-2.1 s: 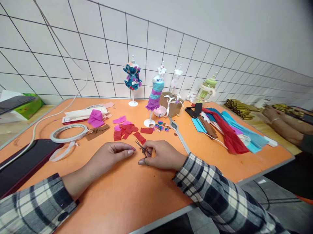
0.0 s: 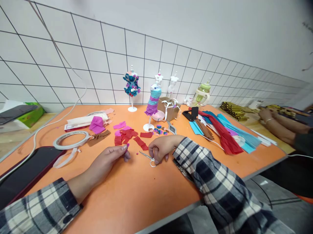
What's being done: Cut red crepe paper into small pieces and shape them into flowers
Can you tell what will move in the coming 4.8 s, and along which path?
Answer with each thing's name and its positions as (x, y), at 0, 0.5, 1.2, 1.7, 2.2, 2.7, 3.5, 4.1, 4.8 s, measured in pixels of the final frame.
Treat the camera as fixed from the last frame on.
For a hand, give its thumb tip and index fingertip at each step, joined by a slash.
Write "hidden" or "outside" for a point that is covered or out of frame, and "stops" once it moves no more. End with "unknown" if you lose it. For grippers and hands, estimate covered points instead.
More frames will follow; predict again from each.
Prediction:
small red and magenta crepe paper flower: (128, 146) (133, 148) (133, 150) (132, 150) (134, 152) (135, 154) (135, 153) (135, 150) (134, 155)
left hand: (129, 147)/(129, 159) (132, 150)/(130, 162) (129, 148)/(130, 149) (133, 153)/(133, 155) (134, 154)/(132, 157) (137, 156)/(135, 158) (138, 155)/(134, 157) (137, 153)/(136, 151) (135, 152)/(133, 154)
right hand: (154, 167)/(154, 157) (133, 145)/(133, 148) (134, 148)/(137, 149) (134, 147)/(134, 147) (136, 154)/(136, 154) (139, 155)/(138, 155) (136, 153)/(138, 153) (136, 149)/(138, 150) (135, 153)/(136, 152)

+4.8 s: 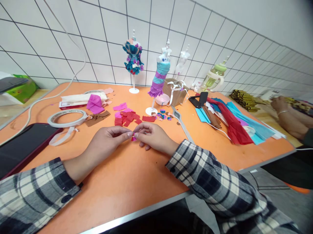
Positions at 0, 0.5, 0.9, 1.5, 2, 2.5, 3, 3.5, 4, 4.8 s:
small red and magenta crepe paper flower: (134, 137) (135, 140) (137, 144) (137, 146) (138, 145) (138, 145) (138, 145) (138, 141) (135, 139) (134, 135)
left hand: (134, 134)/(133, 136) (135, 136)/(133, 139) (133, 142)/(133, 142) (134, 146)/(133, 142) (134, 144)/(134, 146) (135, 143)/(134, 141) (136, 145)/(135, 145) (135, 139)/(134, 142) (134, 137)/(132, 139) (136, 134)/(133, 135)
right hand: (134, 135)/(136, 135) (136, 138)/(138, 137) (139, 142)/(140, 142) (140, 142)/(140, 141) (143, 143)/(139, 144) (142, 144)/(142, 146) (143, 143)/(142, 144) (138, 141)/(137, 139) (137, 139)/(137, 137) (136, 137)/(137, 136)

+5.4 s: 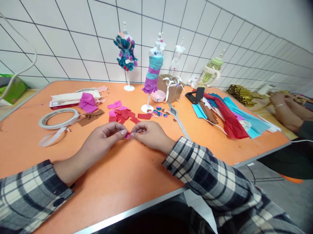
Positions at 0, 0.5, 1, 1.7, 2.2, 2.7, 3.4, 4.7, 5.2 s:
small red and magenta crepe paper flower: (128, 135) (130, 135) (130, 137) (130, 135) (132, 140) (134, 145) stops
left hand: (129, 132)/(126, 133) (128, 133)/(127, 133) (129, 135)/(128, 138) (131, 132)/(128, 136) (135, 137)/(132, 137) (132, 146)/(131, 146) (133, 147)/(131, 147) (130, 145)/(130, 146) (128, 144)/(130, 147)
right hand: (130, 135)/(131, 136) (130, 136)/(133, 136) (130, 139)/(133, 139) (132, 135)/(134, 136) (133, 138)/(135, 140) (139, 143)/(138, 144) (137, 144)/(136, 145) (135, 143)/(134, 145) (137, 144)/(136, 146)

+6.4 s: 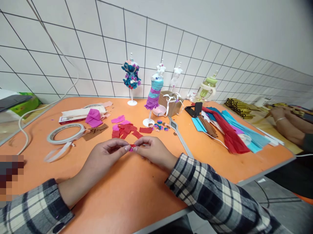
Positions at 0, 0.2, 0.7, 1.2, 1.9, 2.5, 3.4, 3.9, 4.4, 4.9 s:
small red and magenta crepe paper flower: (132, 148) (133, 148) (133, 150) (133, 149) (132, 149) (135, 155) (133, 147) (132, 152) (131, 153) (130, 150)
left hand: (133, 146)/(129, 148) (133, 147)/(131, 146) (130, 146)/(128, 148) (133, 148)/(130, 153) (135, 151)/(132, 152) (133, 154)/(133, 152) (133, 148)/(134, 146) (137, 155)/(132, 157) (136, 153)/(131, 156) (135, 152)/(132, 154)
right hand: (131, 149)/(134, 148) (132, 149)/(135, 148) (132, 151)/(135, 150) (132, 150)/(135, 150) (133, 151)/(136, 150) (137, 155)/(138, 155) (133, 148)/(136, 149) (133, 153)/(135, 152) (134, 150)/(135, 148) (134, 148)/(135, 149)

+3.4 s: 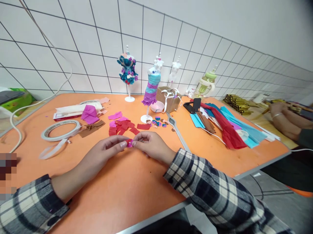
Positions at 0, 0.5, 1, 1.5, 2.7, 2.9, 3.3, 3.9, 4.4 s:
small metal scissors: hidden hidden hidden hidden hidden hidden (137, 140) (137, 140) (140, 150)
small red and magenta crepe paper flower: (130, 143) (129, 148) (128, 149) (127, 146) (129, 145) (129, 147) (124, 140) (116, 134) (113, 133)
left hand: (129, 144)/(131, 143) (134, 151)/(129, 154) (132, 149)/(128, 153) (131, 148)/(129, 150) (130, 145)/(129, 148) (132, 148)/(130, 151) (127, 140)/(125, 143) (120, 134)/(119, 138) (118, 132)/(116, 135)
right hand: (130, 144)/(133, 145) (130, 149)/(132, 148) (130, 146)/(132, 144) (130, 145)/(132, 145) (131, 144)/(131, 142) (129, 147)/(133, 147) (141, 141)/(139, 140) (154, 146)/(150, 146) (151, 155)/(147, 152)

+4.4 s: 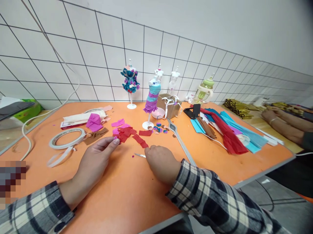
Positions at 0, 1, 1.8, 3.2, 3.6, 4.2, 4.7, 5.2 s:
small metal scissors: (142, 156) (132, 159) stops
small red and magenta crepe paper flower: (117, 140) (123, 146) (125, 146) stops
left hand: (122, 139)/(120, 142) (126, 146)/(124, 147) (127, 147)/(126, 147) stops
right hand: (154, 162)/(150, 158) (120, 178)/(131, 163) (118, 176)/(134, 166) (118, 174)/(134, 169) (118, 176)/(134, 169) (118, 174)/(135, 169) stops

